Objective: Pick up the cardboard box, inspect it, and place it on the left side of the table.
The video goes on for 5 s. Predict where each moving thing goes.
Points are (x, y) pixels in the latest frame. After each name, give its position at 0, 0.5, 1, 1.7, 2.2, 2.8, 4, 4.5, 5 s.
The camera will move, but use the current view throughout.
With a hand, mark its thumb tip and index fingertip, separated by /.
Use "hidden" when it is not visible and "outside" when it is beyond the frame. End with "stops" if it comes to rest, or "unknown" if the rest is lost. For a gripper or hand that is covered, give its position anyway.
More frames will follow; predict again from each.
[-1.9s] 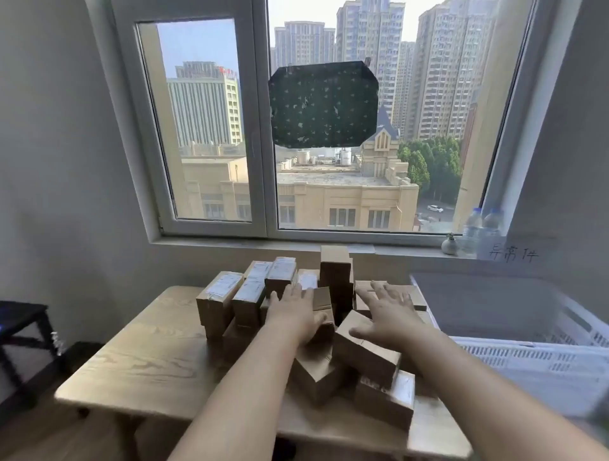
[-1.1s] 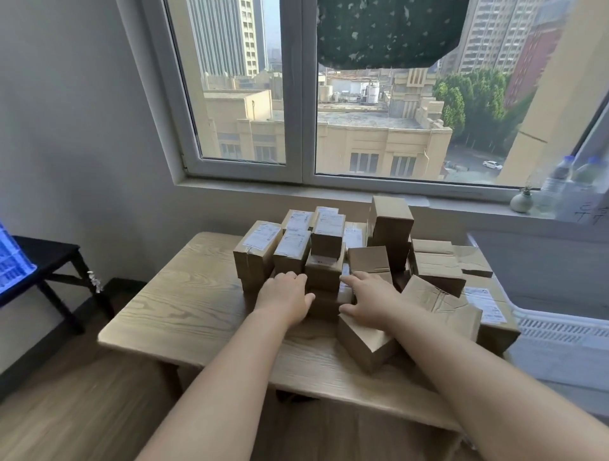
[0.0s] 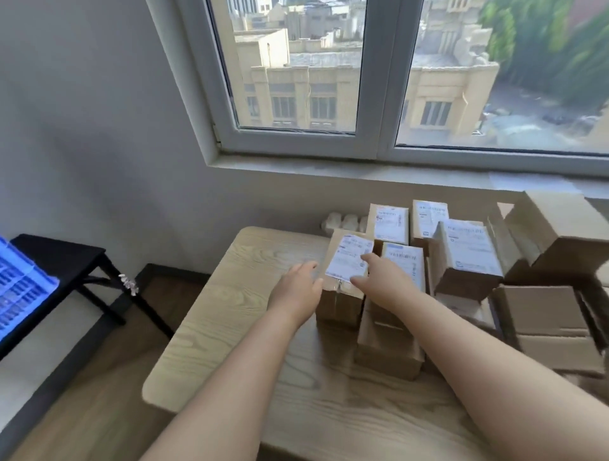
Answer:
taped cardboard box with white label: (344, 269) (349, 264) (322, 264) (273, 319) (276, 320) (268, 300) (276, 211) (278, 210) (280, 215)
left hand: (317, 276)/(314, 259) (327, 276)/(323, 270) (306, 267)/(309, 271) (248, 307)/(246, 311) (260, 305)/(261, 303) (244, 288)/(248, 285) (240, 199)/(253, 191) (227, 191)/(252, 198) (239, 180)/(260, 186)
right hand: (352, 275)/(362, 250) (350, 283)/(356, 277) (320, 282)/(332, 265) (267, 321)/(279, 317) (269, 309)/(272, 309) (277, 303)/(281, 299) (256, 205)/(264, 192) (285, 197)/(275, 204) (263, 197)/(277, 192)

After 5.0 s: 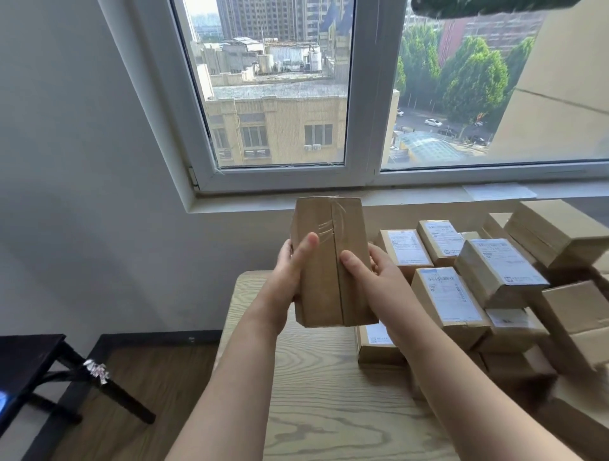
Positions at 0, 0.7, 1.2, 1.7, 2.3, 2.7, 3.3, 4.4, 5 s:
taped cardboard box with white label: (332, 261) (336, 258) (320, 258) (332, 265) (337, 263) (339, 268) (349, 267) (335, 266) (344, 242)
left hand: (316, 235)/(319, 236) (329, 240)/(326, 236) (299, 238)/(318, 249) (335, 241)/(292, 227) (320, 247)/(322, 243) (320, 258)/(322, 247) (343, 294)/(328, 229) (319, 251)/(312, 239) (313, 228)/(293, 218)
right hand: (343, 250)/(344, 239) (345, 258)/(338, 242) (355, 245)/(359, 245) (342, 265)/(366, 235) (349, 257)/(341, 250) (354, 243)/(346, 236) (367, 227)/(352, 232) (368, 251)/(362, 226) (366, 243)/(356, 235)

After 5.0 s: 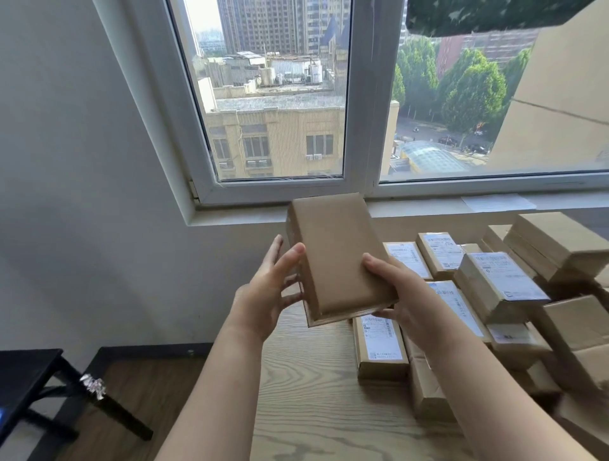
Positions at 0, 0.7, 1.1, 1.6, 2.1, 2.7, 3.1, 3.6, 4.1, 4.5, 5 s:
taped cardboard box with white label: (340, 259) (334, 277) (334, 280) (324, 267) (321, 262) (322, 274) (318, 295) (269, 303) (252, 294) (252, 294) (247, 294)
left hand: (309, 245)/(289, 234) (291, 241)/(317, 272) (286, 247)/(312, 277) (286, 252)/(303, 264) (292, 269)/(302, 265) (319, 265)/(304, 265) (305, 283)/(308, 286) (259, 308)/(253, 309) (234, 301)/(238, 293) (229, 295)/(218, 295) (281, 275)/(282, 262)
right hand: (362, 260)/(351, 252) (333, 286)/(352, 252) (329, 287)/(339, 264) (353, 263)/(341, 252) (329, 281)/(355, 240) (342, 278)/(336, 271) (335, 291)/(326, 296) (279, 300)/(273, 301) (257, 300)/(251, 296) (259, 297)/(265, 296) (322, 286)/(320, 286)

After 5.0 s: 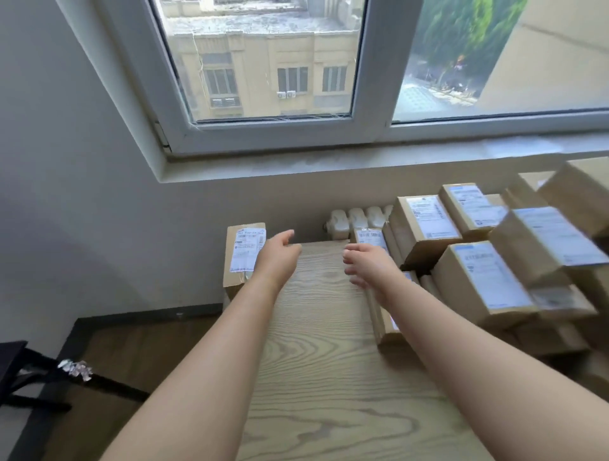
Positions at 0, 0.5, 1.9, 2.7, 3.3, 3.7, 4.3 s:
small cardboard box with white label: (571, 252) (571, 252) (550, 210) (342, 239) (359, 245) (374, 258) (387, 246)
left hand: (296, 247)/(293, 229) (458, 262)/(464, 248) (535, 210)/(497, 217) (346, 232)/(317, 227) (339, 240)/(341, 232) (378, 237)/(354, 225) (397, 232)/(375, 223)
right hand: (346, 257)/(341, 256) (519, 250)/(506, 241) (566, 221)/(570, 211) (366, 258)/(358, 223) (410, 240)/(397, 217) (397, 264)/(393, 232) (408, 256)/(392, 222)

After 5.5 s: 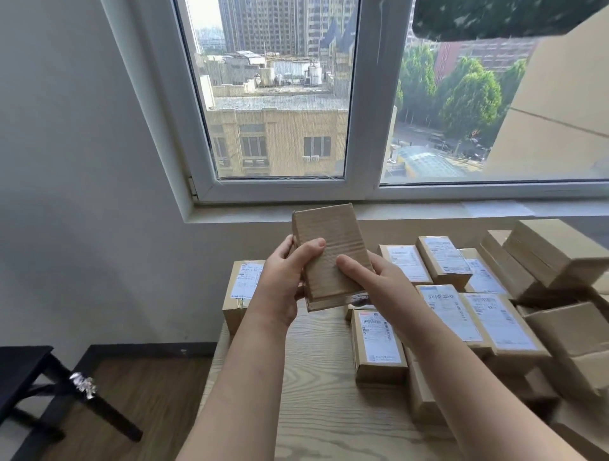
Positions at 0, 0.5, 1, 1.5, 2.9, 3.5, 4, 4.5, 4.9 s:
small cardboard box with white label: (332, 256) (326, 253) (329, 252) (337, 251) (354, 254) (361, 250) (363, 254) (360, 240) (352, 254)
left hand: (324, 244)/(323, 237) (311, 245)/(305, 241) (331, 245)/(313, 237) (334, 245)/(333, 237) (352, 291)/(330, 227) (355, 287)/(340, 214) (362, 273)/(345, 211) (341, 221)/(324, 214) (326, 227)/(338, 244)
right hand: (340, 258)/(333, 254) (333, 272)/(348, 232) (344, 270)/(352, 234) (344, 263)/(339, 239) (365, 232)/(356, 237) (366, 232)/(353, 238) (388, 214)/(355, 226) (375, 238)/(362, 226) (345, 272)/(353, 232)

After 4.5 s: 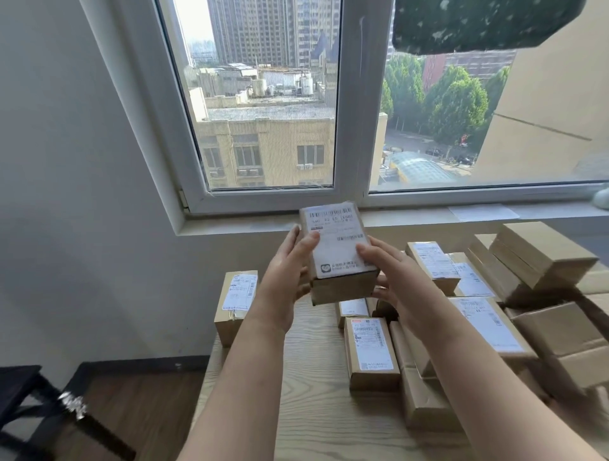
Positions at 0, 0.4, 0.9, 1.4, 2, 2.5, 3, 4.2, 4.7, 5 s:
small cardboard box with white label: (338, 251) (332, 264) (336, 265) (321, 272) (269, 288) (277, 286) (269, 296) (278, 300) stops
cardboard box with blue-marked label: (422, 348) (422, 348) (422, 348) (422, 348) (422, 348) (422, 348) (422, 348) (422, 348) (482, 312) (489, 314)
left hand: (324, 231)/(309, 224) (311, 237)/(324, 253) (310, 234)/(325, 257) (300, 251)/(314, 256) (258, 280)/(262, 289) (244, 292)/(250, 285) (243, 299)/(247, 294) (387, 307)/(387, 288) (425, 322)/(426, 339) (414, 317)/(420, 332)
right hand: (357, 247)/(345, 235) (329, 281)/(337, 242) (335, 282)/(336, 252) (338, 265)/(328, 252) (284, 289)/(283, 289) (286, 287)/(290, 287) (281, 301)/(277, 299) (453, 290)/(450, 285) (456, 316)/(458, 324) (449, 315)/(453, 317)

